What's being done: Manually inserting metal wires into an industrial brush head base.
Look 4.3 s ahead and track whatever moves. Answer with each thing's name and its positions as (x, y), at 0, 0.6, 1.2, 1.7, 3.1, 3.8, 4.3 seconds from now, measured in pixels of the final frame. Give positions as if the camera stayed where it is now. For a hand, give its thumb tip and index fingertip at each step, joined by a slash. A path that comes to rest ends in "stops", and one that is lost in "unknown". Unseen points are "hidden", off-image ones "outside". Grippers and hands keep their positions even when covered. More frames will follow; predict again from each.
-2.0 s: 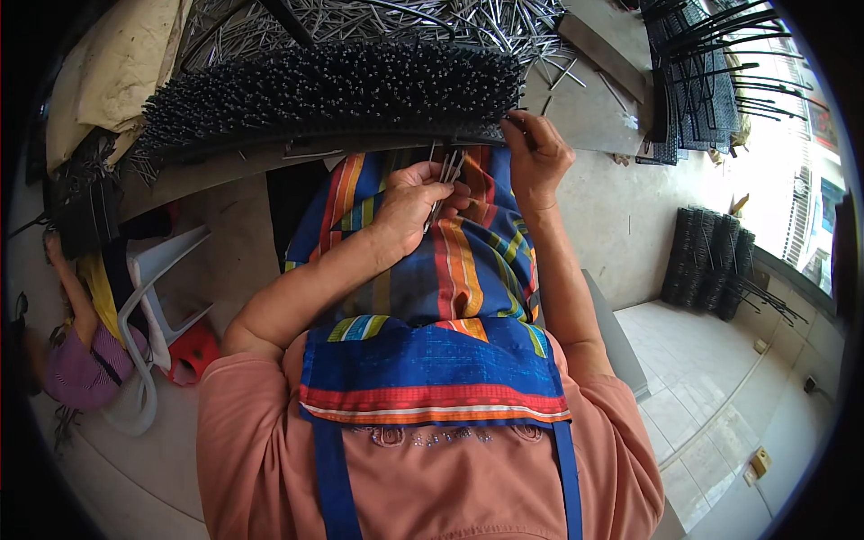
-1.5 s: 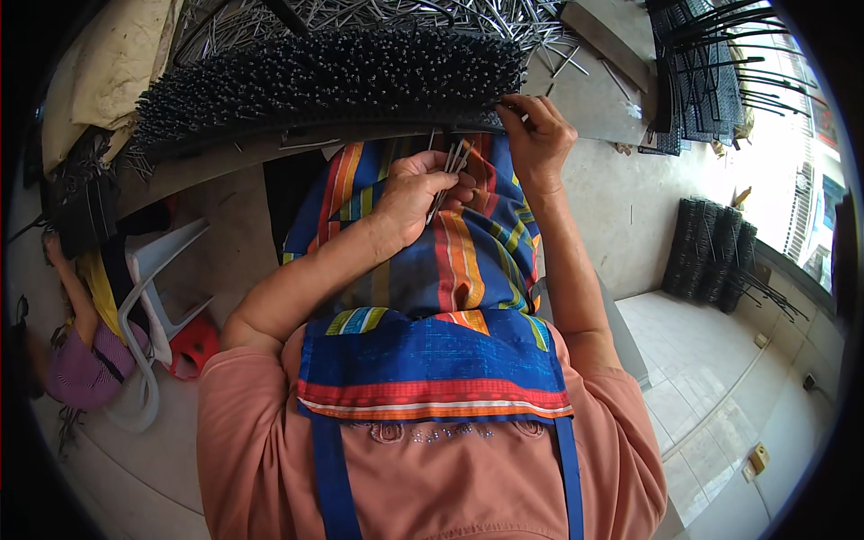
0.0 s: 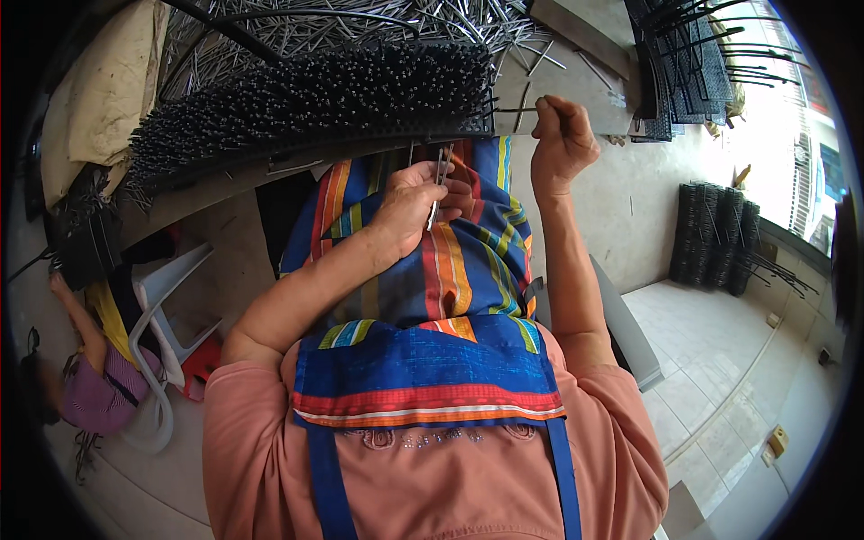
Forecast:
small bunch of metal wires: (439, 184) (441, 182) (468, 179) hidden hidden hidden hidden
single metal wire: hidden hidden (479, 165) (494, 116) hidden hidden hidden
left hand: (448, 183)/(457, 173) (448, 178)/(460, 176) (467, 192)/(476, 195) (455, 191)/(463, 189) (461, 1)/outside outside outside
right hand: (540, 103)/(542, 102) (493, 110)/(487, 86) (483, 155)/(484, 158) (505, 114)/(510, 112) (508, 37)/(509, 40) (510, 67)/(507, 62) (505, 56)/(504, 54)

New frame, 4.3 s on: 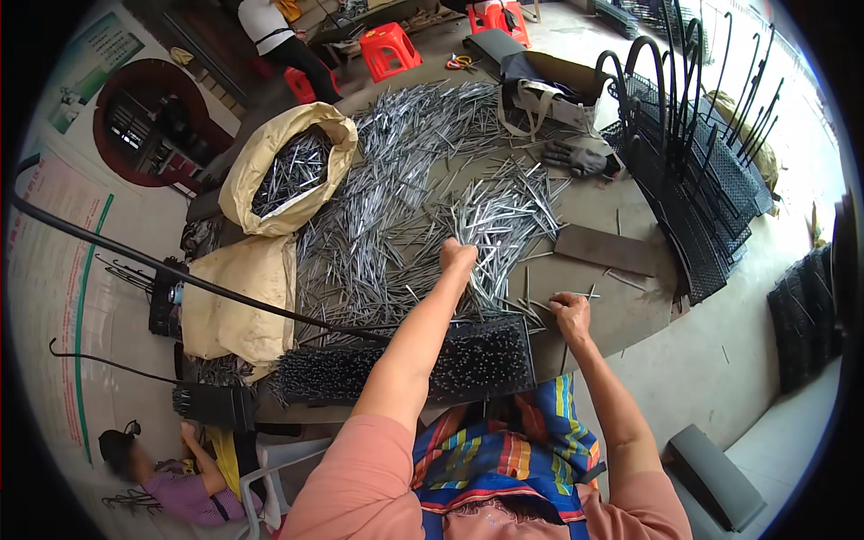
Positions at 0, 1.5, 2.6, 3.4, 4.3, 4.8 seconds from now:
thick bundle of metal wires: hidden (445, 247) (492, 474) (469, 448) (467, 446) (456, 437)
left hand: (468, 251)/(464, 249) (461, 257)/(461, 245) (492, 500)/(499, 495) (479, 465)/(487, 453) (480, 457)/(484, 445) (470, 446)/(472, 434)
right hand: (551, 302)/(552, 299) (528, 271)/(537, 254) (472, 419)/(458, 432) (567, 434)/(545, 438) (495, 436)/(496, 441) (491, 386)/(486, 380)

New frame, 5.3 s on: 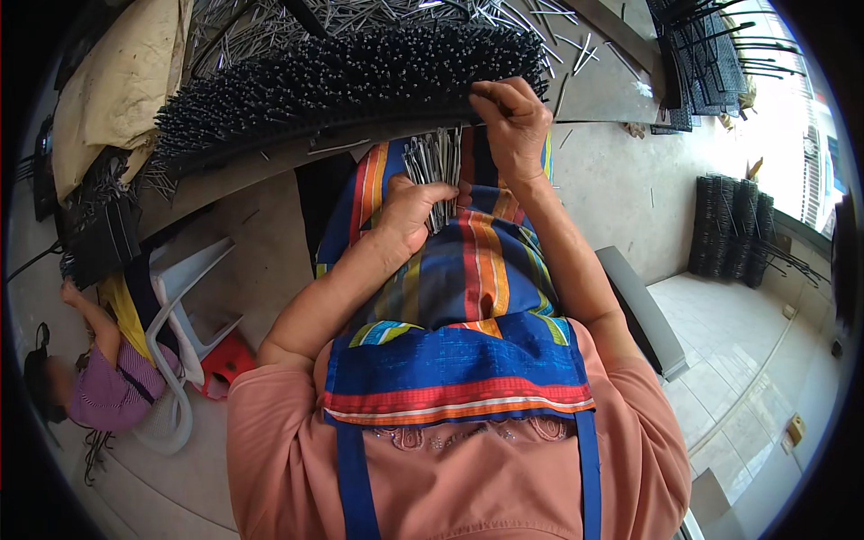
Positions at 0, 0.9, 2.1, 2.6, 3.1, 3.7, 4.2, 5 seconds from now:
thick bundle of metal wires: (433, 174) (445, 177) (441, 165) (436, 164) (436, 164) (434, 161) (452, 168) (453, 160)
single metal wire: hidden hidden hidden hidden hidden hidden (485, 155) (539, 93)
left hand: (455, 188)/(459, 175) (465, 197)/(472, 173) (465, 179)/(466, 168) (457, 176)/(460, 161) (459, 178)/(461, 163) (456, 174)/(457, 160) (475, 182)/(477, 165) (475, 171)/(475, 157)
right hand: (483, 95)/(481, 82) (466, 159)/(470, 163) (497, 99)/(495, 87) (497, 99)/(500, 84) (492, 95)/(496, 91) (487, 91)/(489, 81) (481, 150)/(483, 154) (543, 97)/(547, 96)

